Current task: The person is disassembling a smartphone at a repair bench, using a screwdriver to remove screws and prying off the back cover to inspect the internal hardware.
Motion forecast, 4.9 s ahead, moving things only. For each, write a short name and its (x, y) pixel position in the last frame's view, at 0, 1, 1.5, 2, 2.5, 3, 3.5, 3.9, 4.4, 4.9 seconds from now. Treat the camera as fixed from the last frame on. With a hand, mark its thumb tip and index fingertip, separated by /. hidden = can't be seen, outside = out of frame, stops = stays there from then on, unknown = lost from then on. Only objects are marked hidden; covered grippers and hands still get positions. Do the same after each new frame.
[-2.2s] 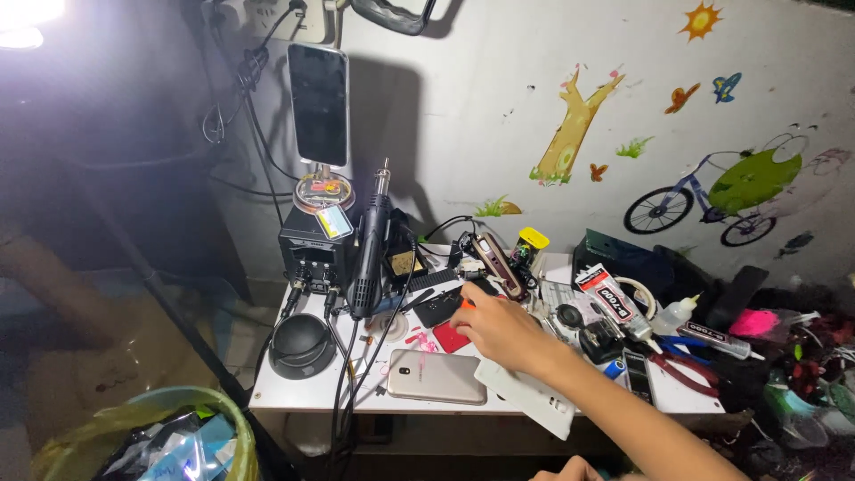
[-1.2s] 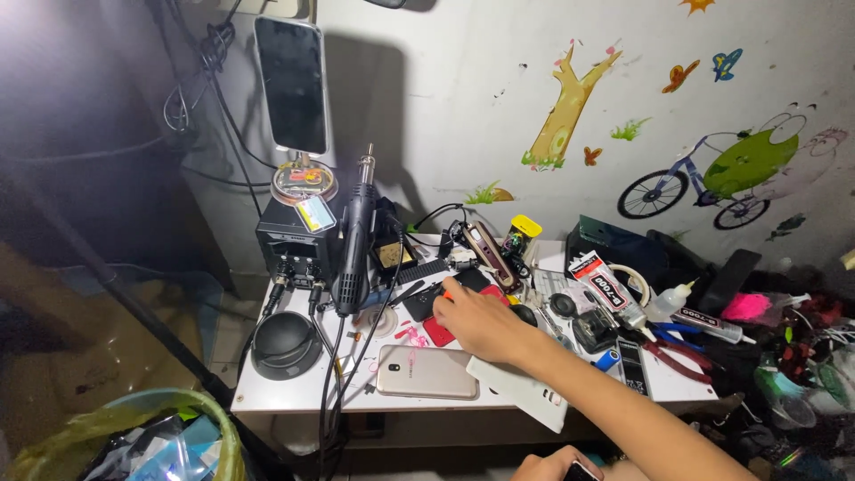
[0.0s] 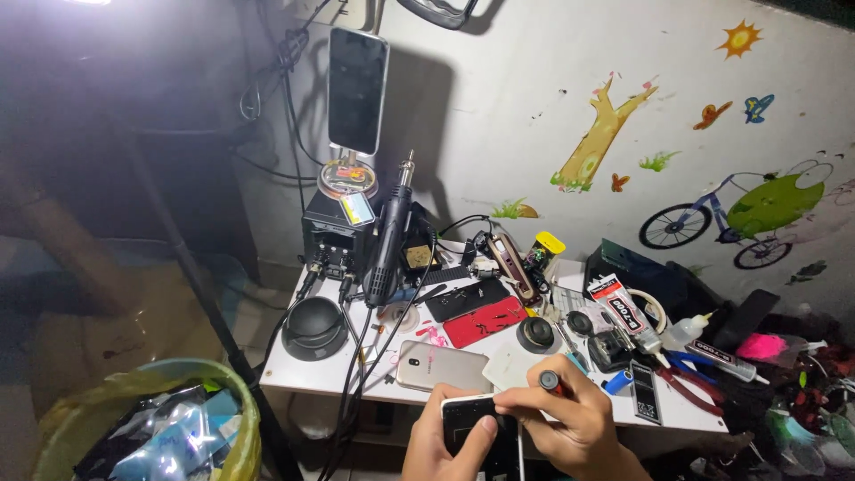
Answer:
orange and black screwdriver: (553, 387) (550, 406) (544, 385) (555, 376) (572, 394) (586, 411) (569, 401) (559, 395) (567, 405) (569, 419)
white-edged smartphone with exposed black back: (484, 444) (482, 440) (484, 439) (496, 450) (512, 467) (525, 475) (520, 468) (514, 461) (516, 475) outside
left hand: (493, 417)/(483, 417) (498, 421)/(486, 417) (497, 421)/(484, 418) (509, 432)/(499, 422) (533, 439)/(523, 445) (541, 447)/(534, 465) (532, 442)/(527, 458) (531, 435)/(520, 459) (535, 457)/(526, 466) outside
right hand: (510, 397)/(499, 394) (528, 414)/(502, 402) (504, 404)/(495, 403) (507, 417)/(512, 410) (523, 438)/(530, 434) (540, 458)/(544, 450) (536, 449)/(539, 443) (533, 442)/(536, 439) (533, 456)/(539, 451) (535, 470)/(539, 467)

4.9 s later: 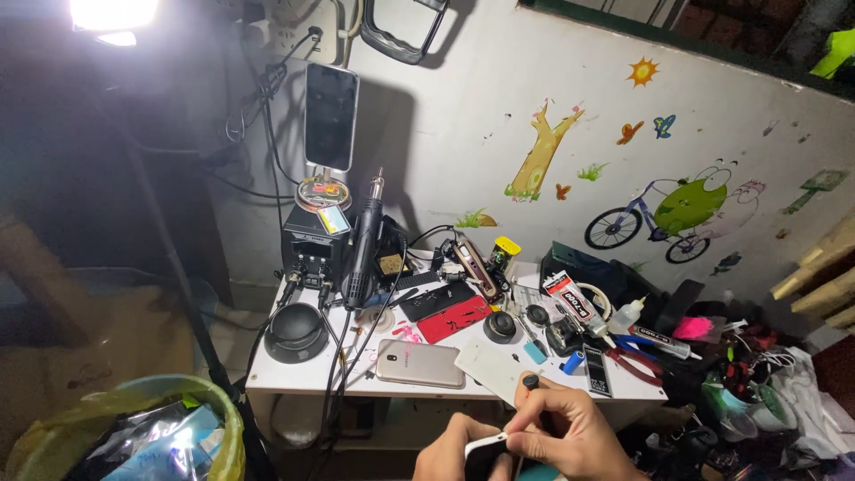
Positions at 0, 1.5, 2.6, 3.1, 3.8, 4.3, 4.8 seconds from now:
orange and black screwdriver: (532, 389) (475, 334) (479, 353) (483, 356) (486, 393) (488, 427) hidden
white-edged smartphone with exposed black back: (488, 461) (470, 438) (471, 446) (471, 444) (462, 443) (464, 442) (449, 428)
left hand: (509, 449)/(497, 450) (522, 365)/(515, 419) (506, 434)/(497, 436) (501, 441)/(492, 436) (503, 425)/(472, 448) (493, 423)/(474, 441) (469, 419)/(457, 436)
right hand: (506, 436)/(509, 433) (476, 336)/(462, 303) (477, 353)/(461, 322) (482, 365)/(466, 335) (520, 431)/(486, 423) (524, 457)/(487, 448) outside/(450, 451)

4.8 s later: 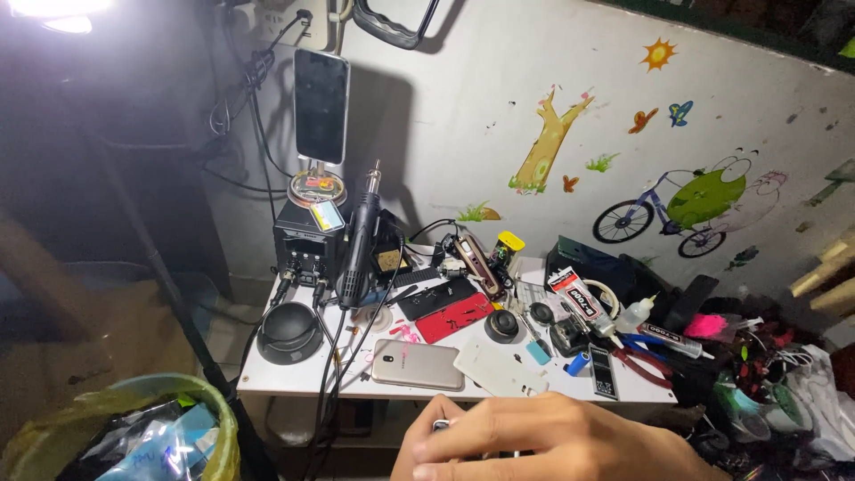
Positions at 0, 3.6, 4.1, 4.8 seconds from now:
orange and black screwdriver: hidden hidden (521, 419) (451, 303)
white-edged smartphone with exposed black back: (444, 430) hidden (433, 468) (367, 432)
right hand: outside/(429, 477) (488, 460)/outside (534, 403)/(528, 393) (440, 318)/(436, 322)

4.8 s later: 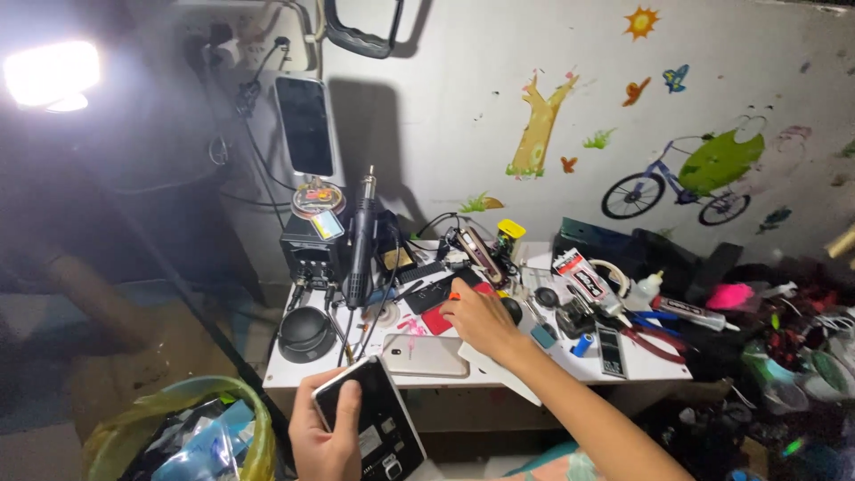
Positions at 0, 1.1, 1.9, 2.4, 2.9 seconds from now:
orange and black screwdriver: (456, 297) (462, 320) (480, 394) (487, 407) (491, 380)
white-edged smartphone with exposed black back: (373, 422) (412, 426) (427, 432) (433, 433) (444, 439)
left hand: (350, 383)/(348, 378) (400, 386)/(402, 380) (431, 417)/(428, 400) (433, 424)/(434, 403) (443, 433)/(444, 413)
right hand: (445, 311)/(443, 315) (432, 352)/(433, 348) (440, 407)/(433, 399) (445, 424)/(439, 409) (447, 425)/(448, 418)

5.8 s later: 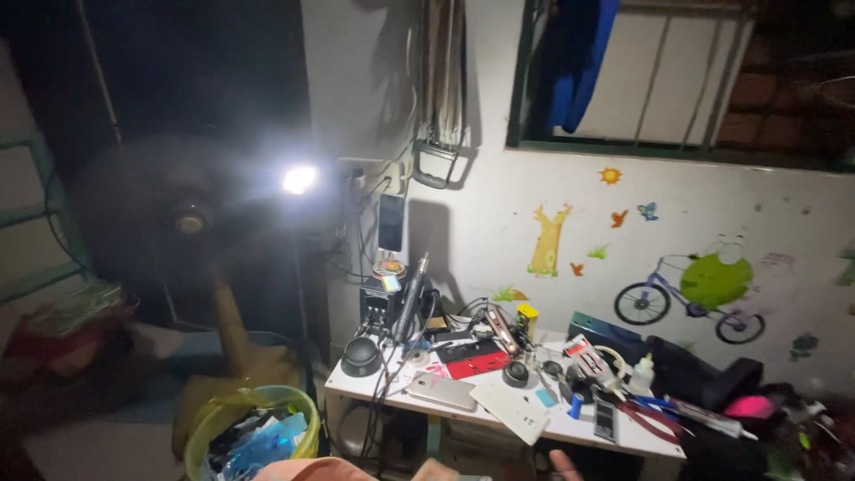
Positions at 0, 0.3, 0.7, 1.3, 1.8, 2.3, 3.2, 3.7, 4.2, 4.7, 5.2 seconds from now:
orange and black screwdriver: hidden (596, 374) (528, 325) (499, 358) (497, 379) (490, 382) (442, 358) (431, 354) (426, 335) (419, 335) (417, 333)
white-edged smartphone with exposed black back: hidden (478, 386) (480, 414) (454, 404) (449, 408) (450, 416) (443, 422) stops

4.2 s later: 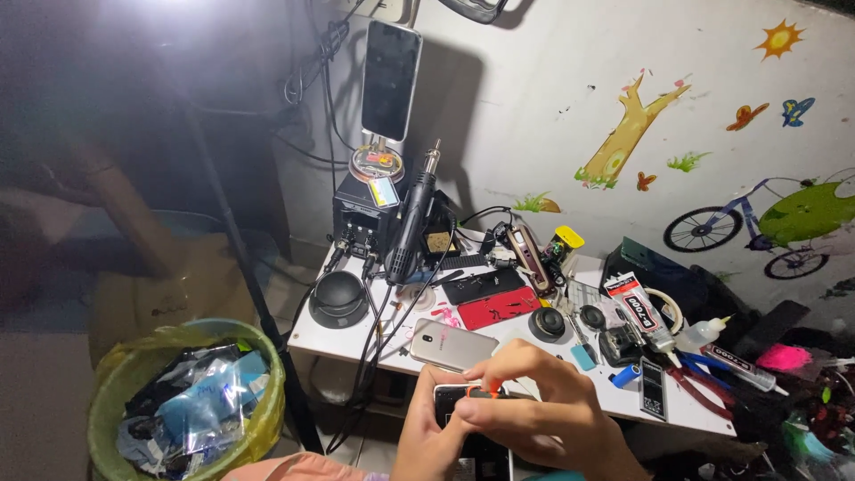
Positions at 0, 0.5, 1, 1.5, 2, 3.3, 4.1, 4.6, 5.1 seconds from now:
orange and black screwdriver: (489, 390) (473, 386) (473, 387) (486, 389) (482, 393) (478, 380) (491, 289) (477, 298) (469, 280)
white-edged smartphone with exposed black back: (476, 444) (469, 442) (471, 443) (470, 442) (469, 442) (462, 425) (492, 442) (500, 454) (507, 464)
left hand: (474, 396)/(466, 392) (471, 396)/(460, 391) (472, 394)/(460, 394) (474, 394)/(463, 394) (477, 397)/(462, 397) (460, 391)/(452, 389) (496, 435)/(492, 427) (519, 480)/(510, 479) (497, 464)/(496, 456)
right hand: (470, 423)/(465, 409) (461, 423)/(451, 399) (478, 424)/(473, 398) (485, 417)/(484, 396) (498, 433)/(481, 406) (479, 413)/(489, 374) (483, 310)/(479, 316) (487, 314)/(480, 317) (481, 311)/(490, 312)

